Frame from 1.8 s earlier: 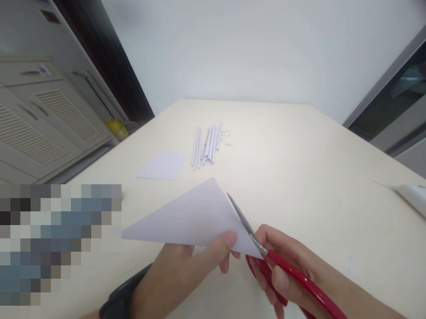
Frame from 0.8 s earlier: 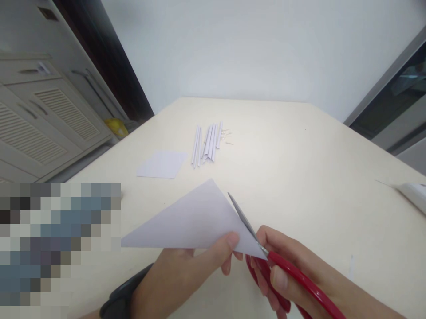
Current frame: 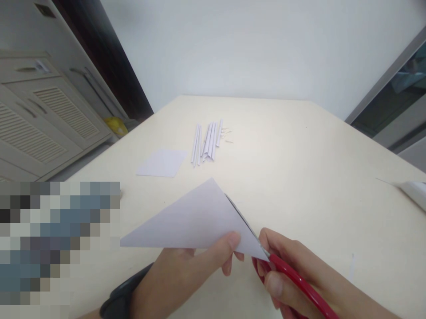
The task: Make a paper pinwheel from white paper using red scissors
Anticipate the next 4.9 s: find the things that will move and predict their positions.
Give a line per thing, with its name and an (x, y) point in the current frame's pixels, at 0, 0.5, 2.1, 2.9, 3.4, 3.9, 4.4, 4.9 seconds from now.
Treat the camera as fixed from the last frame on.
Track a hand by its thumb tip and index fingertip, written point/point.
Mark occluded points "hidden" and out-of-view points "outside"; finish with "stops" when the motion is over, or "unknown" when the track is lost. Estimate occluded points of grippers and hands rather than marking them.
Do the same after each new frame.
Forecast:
red-handled scissors: (274, 260) (286, 226) (296, 237) (279, 257) (278, 252) (276, 251) (276, 253) (281, 224)
creased white paper square: (196, 220) (219, 244) (208, 225) (211, 227) (222, 237) (223, 237) (222, 239) (219, 233)
left hand: (231, 236)/(216, 275) (249, 275)/(250, 302) (214, 206)/(213, 231) (219, 211)/(219, 208) (231, 221)/(235, 232) (233, 220)/(227, 243) (233, 222)/(226, 257) (232, 221)/(231, 251)
right hand: (257, 267)/(268, 275) (267, 248)/(280, 247) (285, 253)/(298, 248) (269, 296)/(270, 270) (269, 263)/(264, 269) (275, 257)/(247, 269) (277, 255)/(237, 269) (263, 227)/(271, 246)

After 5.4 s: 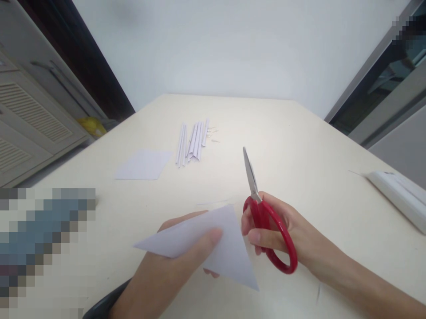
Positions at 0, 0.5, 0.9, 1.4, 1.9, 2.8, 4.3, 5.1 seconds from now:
red-handled scissors: (260, 206) (264, 218) (271, 209) (260, 220) (261, 223) (257, 228) (262, 215) (256, 243)
creased white paper square: (212, 243) (220, 247) (222, 237) (208, 221) (211, 220) (208, 212) (193, 204) (168, 190)
left hand: (223, 227)/(224, 250) (235, 250)/(236, 259) (241, 263)/(235, 281) (230, 241)/(221, 263) (239, 252)/(236, 245) (233, 242)/(235, 232) (224, 230)/(217, 215) (220, 226)/(212, 221)
right hand: (242, 244)/(254, 226) (240, 257)/(252, 228) (241, 245)/(260, 223) (237, 261)/(248, 230) (235, 266)/(258, 237) (232, 268)/(254, 240) (240, 255)/(257, 229) (234, 272)/(256, 253)

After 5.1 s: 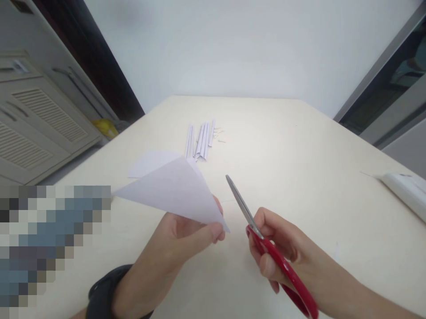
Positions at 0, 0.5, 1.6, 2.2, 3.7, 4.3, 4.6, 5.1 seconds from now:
red-handled scissors: (263, 242) (253, 256) (251, 257) (251, 257) (264, 226) (261, 239) (262, 234) (255, 247)
creased white paper square: (178, 188) (167, 189) (167, 196) (169, 197) (198, 213) (207, 223) (190, 207) (180, 203)
left hand: (228, 224)/(220, 219) (225, 223)/(215, 214) (225, 222)/(211, 225) (220, 220)/(211, 217) (245, 251)/(237, 251) (242, 245)/(243, 240) (225, 223)/(219, 227) (219, 218)/(214, 220)
right hand: (242, 268)/(262, 252) (243, 298)/(255, 272) (230, 292)/(251, 277) (231, 268)/(250, 275) (236, 261)/(257, 244) (238, 263)/(257, 248) (236, 264)/(260, 248) (243, 270)/(254, 269)

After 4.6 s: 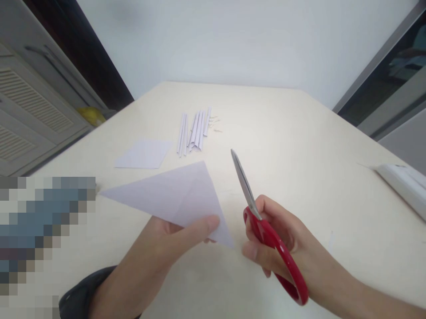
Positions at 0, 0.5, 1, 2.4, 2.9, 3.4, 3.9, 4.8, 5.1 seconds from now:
red-handled scissors: (261, 224) (253, 238) (251, 248) (249, 247) (250, 245) (252, 194) (247, 195) stops
creased white paper square: (182, 197) (171, 193) (175, 197) (176, 198) (177, 198) (220, 224) (233, 236) (244, 232) (254, 231)
left hand: (221, 214)/(215, 218) (215, 208)/(209, 210) (218, 206)/(210, 203) (216, 207)/(213, 216) (214, 206)/(216, 215) (251, 246)/(240, 245) (245, 265)/(242, 226) (260, 312)/(249, 228) (242, 270)/(246, 217)
right hand: (233, 256)/(258, 238) (240, 262)/(252, 259) (229, 269)/(245, 267) (236, 262)/(250, 266) (238, 253)/(251, 258) (258, 202)/(252, 196) (255, 210)/(252, 225) (240, 248)/(232, 239) (250, 236)/(244, 239)

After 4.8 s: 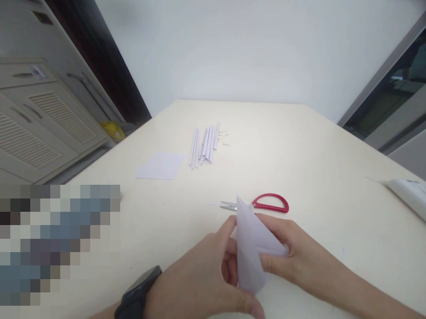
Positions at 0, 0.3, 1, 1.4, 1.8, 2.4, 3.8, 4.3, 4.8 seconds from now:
creased white paper square: (253, 244) (263, 243) (250, 227) (247, 240) (241, 245) (244, 235) (244, 230) (251, 238) (242, 226)
left hand: outside/(258, 240) (252, 281)/(255, 229) (243, 229)/(248, 213) (246, 229)/(251, 218) (236, 212)/(248, 211) (248, 236)/(246, 207) (241, 222)/(238, 204) (247, 238)/(247, 209) (236, 221)/(237, 202)
right hand: (250, 258)/(242, 249) (260, 247)/(254, 250) (264, 227)/(265, 233) (262, 236)/(249, 227) (274, 240)/(235, 229) (257, 264)/(238, 212) (272, 203)/(257, 224) (260, 217)/(259, 224) (268, 209)/(269, 222)

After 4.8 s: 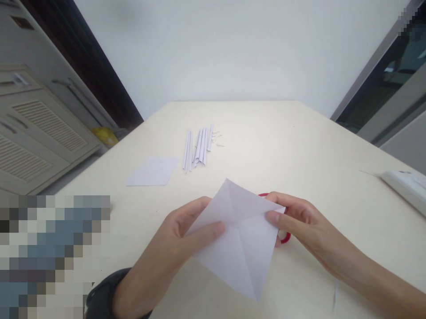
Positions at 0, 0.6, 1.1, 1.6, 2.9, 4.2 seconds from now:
red-handled scissors: (264, 197) (264, 197) (264, 197) (264, 197) (264, 197) (258, 207)
creased white paper square: (238, 231) (239, 229) (239, 229) (236, 235) (239, 254) (211, 205)
left hand: (230, 226)/(232, 206) (226, 222)/(235, 195) (226, 222)/(233, 193) (225, 212)/(229, 189) (227, 229)/(237, 204) (193, 187)/(197, 192)
right hand: (264, 212)/(265, 225) (269, 206)/(285, 241) (269, 211)/(296, 243) (269, 215)/(275, 241) (276, 228)/(269, 248) (267, 218)/(260, 212)

